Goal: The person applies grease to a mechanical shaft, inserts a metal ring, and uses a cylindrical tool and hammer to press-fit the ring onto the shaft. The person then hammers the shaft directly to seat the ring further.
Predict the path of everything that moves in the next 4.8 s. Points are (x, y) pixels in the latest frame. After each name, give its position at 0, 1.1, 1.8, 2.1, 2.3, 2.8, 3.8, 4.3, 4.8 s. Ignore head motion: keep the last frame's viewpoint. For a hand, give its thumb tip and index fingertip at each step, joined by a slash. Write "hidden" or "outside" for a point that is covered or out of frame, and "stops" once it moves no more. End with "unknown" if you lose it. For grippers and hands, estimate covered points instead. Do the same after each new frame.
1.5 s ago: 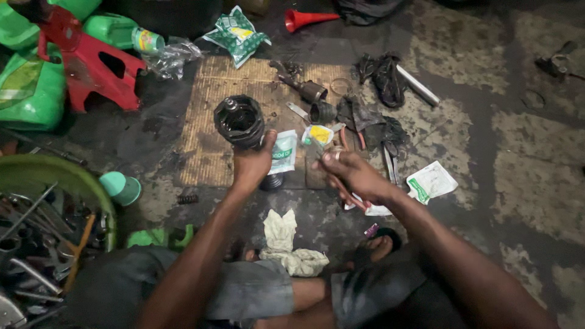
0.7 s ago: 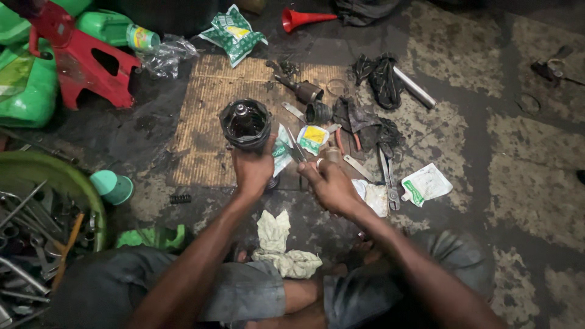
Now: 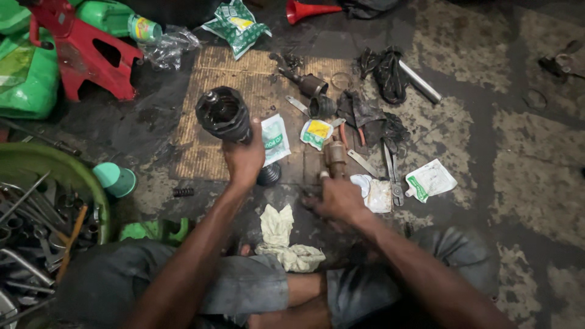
axle shaft with black rubber boots: (232, 126) (274, 136) (249, 136) (299, 157) (288, 150) (272, 135) (234, 127) stops
white, green and yellow grease sachet: (274, 139) (295, 174) (288, 148) (305, 154) (316, 158) (311, 151) (191, 98) stops
white, green and yellow grease sachet: (316, 133) (316, 133) (316, 133) (316, 133) (316, 133) (316, 133) (316, 133) (316, 130) (303, 124)
left hand: (257, 122)/(251, 123) (296, 146)/(295, 136) (277, 134)/(266, 129) (308, 167)/(304, 152) (299, 160)/(301, 146) (297, 143)/(284, 129) (261, 125)/(267, 132) (266, 127)/(269, 134) (271, 127)/(270, 133)
right hand: (312, 195)/(322, 179) (299, 156)/(300, 153) (299, 157)/(301, 161) (314, 146)/(299, 149) (321, 140)/(305, 140) (321, 151)/(305, 147) (298, 172)/(296, 168) (313, 154)/(315, 143) (316, 125)/(319, 123)

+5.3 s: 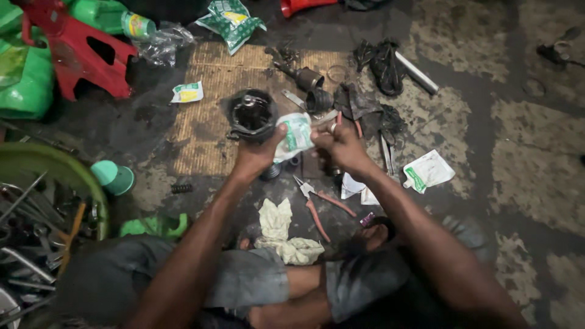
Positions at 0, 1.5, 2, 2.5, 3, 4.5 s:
axle shaft with black rubber boots: (254, 126) (248, 126) (260, 127) (266, 132) (229, 128) (269, 128)
white, green and yellow grease sachet: (294, 134) (288, 138) (293, 130) (294, 138) (275, 131) (308, 135)
red-handled pliers: (317, 202) (325, 173) (333, 173) (324, 163) (335, 214) (336, 212)
left hand: (284, 130)/(281, 128) (280, 130)/(278, 128) (286, 131)/(278, 121) (282, 138)/(279, 127) (262, 124)/(255, 127) (297, 134)/(290, 123)
right hand: (315, 138)/(314, 136) (300, 149)/(295, 169) (309, 145)/(309, 164) (305, 142)/(305, 159) (307, 187)/(314, 177) (319, 127)/(304, 125)

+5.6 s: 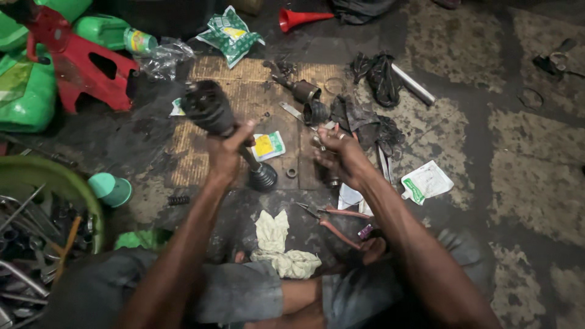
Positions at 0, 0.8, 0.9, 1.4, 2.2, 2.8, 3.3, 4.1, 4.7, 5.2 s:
axle shaft with black rubber boots: (227, 131) (266, 143) (265, 143) (269, 144) (279, 153) (273, 152) (273, 154) (236, 160) (227, 161) (222, 169)
three-pronged metal ring: hidden (263, 110) (259, 113) (263, 119) (281, 135) (274, 130) (275, 134) (267, 155) (261, 161) (247, 167)
left hand: (252, 123)/(249, 127) (291, 154)/(282, 127) (292, 155)/(284, 132) (293, 155)/(288, 132) (288, 175)/(295, 133) (289, 171)/(292, 143) (290, 168)/(291, 135) (261, 183)/(260, 149) (251, 178)/(259, 152) (229, 162)/(247, 157)
right hand: (321, 134)/(317, 132) (272, 119)/(253, 94) (267, 122)/(248, 99) (275, 126)/(254, 106) (294, 145)/(249, 130) (281, 141)/(263, 119) (279, 143)/(263, 123) (268, 170)/(266, 137) (257, 168)/(255, 143) (245, 177)/(236, 150)

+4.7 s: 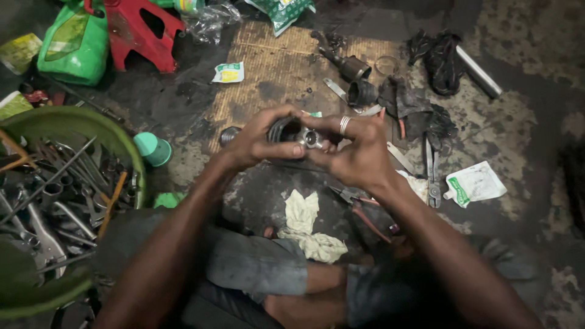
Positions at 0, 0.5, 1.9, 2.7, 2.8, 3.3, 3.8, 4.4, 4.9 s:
three-pronged metal ring: (311, 139) (296, 144) (321, 124) (312, 139) (310, 144) (304, 149) (302, 145) stops
left hand: (298, 155)/(308, 128) (278, 137)/(295, 132) (293, 149)/(297, 118) (296, 150)/(305, 128) (292, 151)/(304, 131) (283, 156)/(300, 143) (287, 154)/(303, 136) stops
right hand: (306, 146)/(307, 117) (292, 154)/(288, 124) (325, 142)/(321, 112) (317, 145)/(309, 127) (317, 147)/(306, 130) (308, 154)/(301, 131) (305, 153)/(310, 133) (299, 153)/(309, 130) (294, 153)/(311, 136)

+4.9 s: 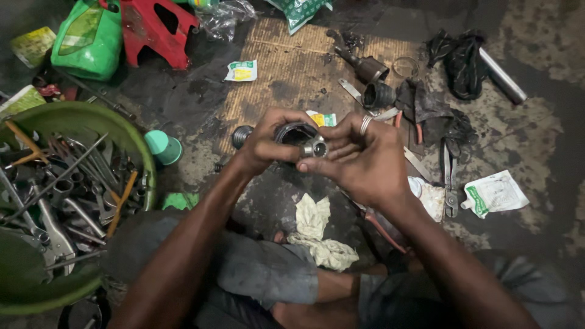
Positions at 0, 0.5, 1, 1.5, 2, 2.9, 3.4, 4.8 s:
axle shaft with black rubber boots: (283, 136) (282, 137) (277, 134) (275, 136) (266, 119) (238, 116) (240, 116) (253, 120)
three-pronged metal ring: (314, 148) (315, 150) (307, 140) (307, 143) (294, 119) (252, 81) (245, 75) (265, 82)
left hand: (298, 157)/(315, 139) (295, 158)/(313, 141) (289, 151)/(303, 136) (281, 157)/(308, 137) (277, 136)/(295, 110) (248, 82)/(276, 80) (252, 78)/(273, 80) (270, 91)/(282, 98)
right hand: (308, 159)/(326, 142) (304, 161)/(309, 134) (309, 157)/(304, 118) (303, 161)/(304, 134) (286, 137)/(284, 97) (244, 105)/(241, 65) (237, 104)/(233, 59) (383, 152)/(397, 151)

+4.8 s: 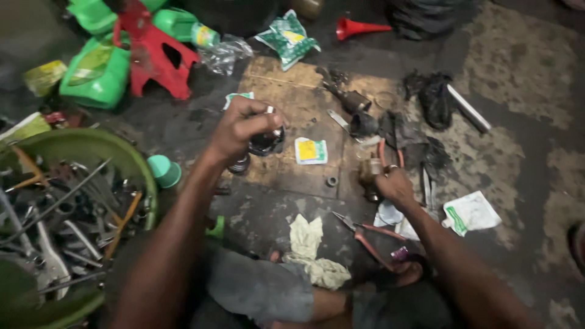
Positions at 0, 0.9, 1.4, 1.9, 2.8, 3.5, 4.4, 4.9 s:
axle shaft with black rubber boots: (260, 144) (255, 134) (257, 136) (253, 137) (255, 134) (267, 145) (291, 145) (283, 152)
rusty cylindrical joint housing: (371, 177) (256, 97) (267, 82) (253, 101) (253, 97) (270, 87) (276, 80) (286, 101)
left hand: (276, 120)/(285, 127) (281, 142)/(280, 127) (284, 143)/(277, 133) (275, 146)/(279, 122) (278, 145)/(282, 114) (287, 126)/(292, 115) (319, 143)/(316, 109) (318, 140)/(318, 109)
right hand: (370, 177)/(382, 176) (262, 131)/(273, 60) (266, 114)/(282, 51) (273, 139)/(270, 74) (274, 134)/(267, 67) (277, 116)/(284, 45) (293, 123)/(294, 46) (305, 136)/(298, 67)

